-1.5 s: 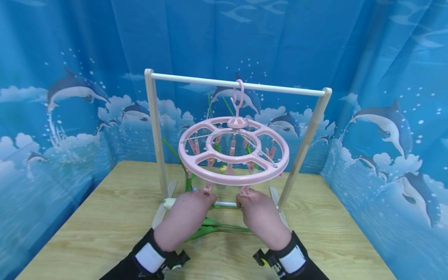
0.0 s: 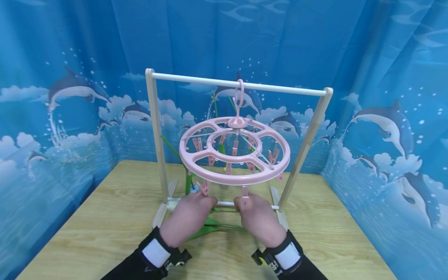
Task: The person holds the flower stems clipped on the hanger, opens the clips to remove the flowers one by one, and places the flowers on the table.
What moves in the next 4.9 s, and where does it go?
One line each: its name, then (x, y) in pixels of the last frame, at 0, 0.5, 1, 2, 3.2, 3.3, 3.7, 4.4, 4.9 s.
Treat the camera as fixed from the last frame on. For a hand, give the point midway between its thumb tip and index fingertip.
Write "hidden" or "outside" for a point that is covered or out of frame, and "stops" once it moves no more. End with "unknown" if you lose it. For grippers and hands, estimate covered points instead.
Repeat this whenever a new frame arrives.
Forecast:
white artificial tulip: (218, 211) (218, 214) (219, 217) (219, 221) (218, 225) (218, 226) (219, 226) (219, 223) (218, 219)
left hand: (213, 208) (214, 213) (213, 213) (215, 210) (205, 223) (206, 223) (208, 224) (211, 214) (212, 218)
right hand: (237, 207) (238, 211) (235, 210) (237, 215) (236, 224) (237, 225) (236, 226) (231, 219) (237, 210)

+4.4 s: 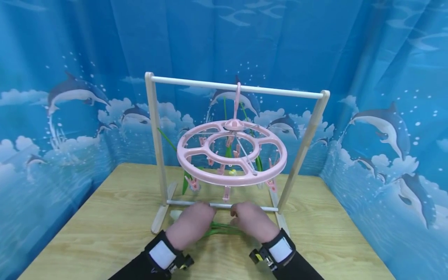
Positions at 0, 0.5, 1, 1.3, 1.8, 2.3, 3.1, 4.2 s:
left hand: (210, 216) (211, 220) (213, 216) (215, 213) (213, 196) (208, 179) (214, 180) (199, 172)
right hand: (230, 221) (235, 212) (243, 214) (245, 215) (251, 193) (251, 182) (244, 181) (266, 176)

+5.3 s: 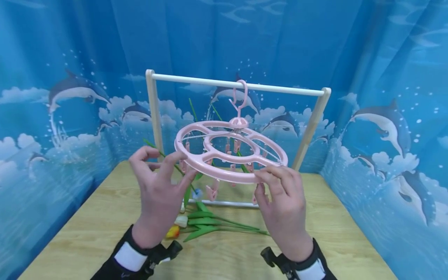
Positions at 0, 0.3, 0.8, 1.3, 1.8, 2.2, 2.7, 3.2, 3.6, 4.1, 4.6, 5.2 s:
left hand: (192, 161) (197, 167) (209, 176) (209, 197) (199, 170) (207, 175) (212, 177) (200, 169) (212, 176) (202, 169) (207, 174) (223, 194)
right hand: (259, 177) (259, 177) (243, 185) (253, 180) (258, 178) (253, 180) (255, 181) (257, 177) (255, 182) (255, 178) stops

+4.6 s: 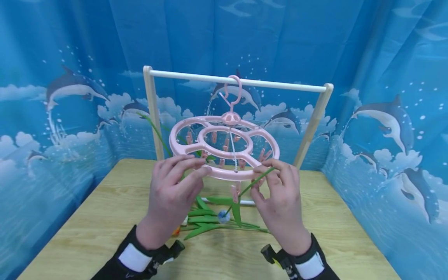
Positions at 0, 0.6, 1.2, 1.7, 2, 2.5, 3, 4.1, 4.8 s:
pink round clip hanger: (225, 145) (230, 144) (226, 145) (233, 144) stops
light blue artificial tulip: (239, 196) (239, 196) (234, 197) (230, 195) (227, 198) (226, 189) (225, 189) (227, 190) (230, 189)
left hand: (206, 173) (221, 193) (234, 207) (229, 199) (230, 198) (225, 190) (223, 190) (225, 196) (224, 194)
right hand: (255, 176) (254, 176) (251, 178) (280, 167) (276, 182) (268, 177) (244, 184) (250, 189) (247, 184)

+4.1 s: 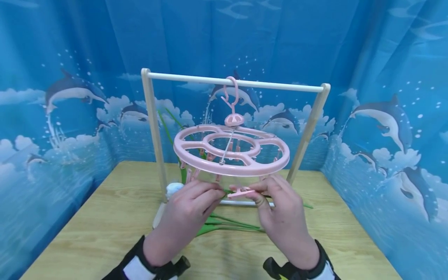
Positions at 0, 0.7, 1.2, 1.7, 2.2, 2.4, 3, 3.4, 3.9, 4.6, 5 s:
left hand: (222, 198) (221, 196) (215, 193) (220, 195) (215, 197) (215, 199) (214, 197) (214, 197) (212, 199) stops
right hand: (247, 191) (244, 186) (252, 192) (258, 188) (256, 192) (255, 192) (254, 195) (252, 195) (254, 196) (250, 197) (248, 197)

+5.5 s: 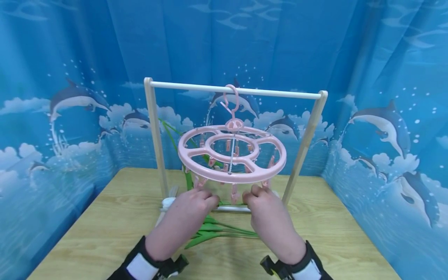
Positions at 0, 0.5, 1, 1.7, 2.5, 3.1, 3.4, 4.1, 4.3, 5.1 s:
light blue artificial tulip: (223, 205) (223, 205) (224, 207) (224, 210) (224, 213) (224, 216) (225, 218) (225, 224) stops
left hand: (215, 206) (214, 207) (216, 207) (215, 209) (214, 216) (217, 220) (217, 222) (220, 224) (219, 226) (218, 231)
right hand: (249, 203) (248, 204) (246, 206) (246, 209) (243, 211) (241, 214) (241, 215) (239, 220) stops

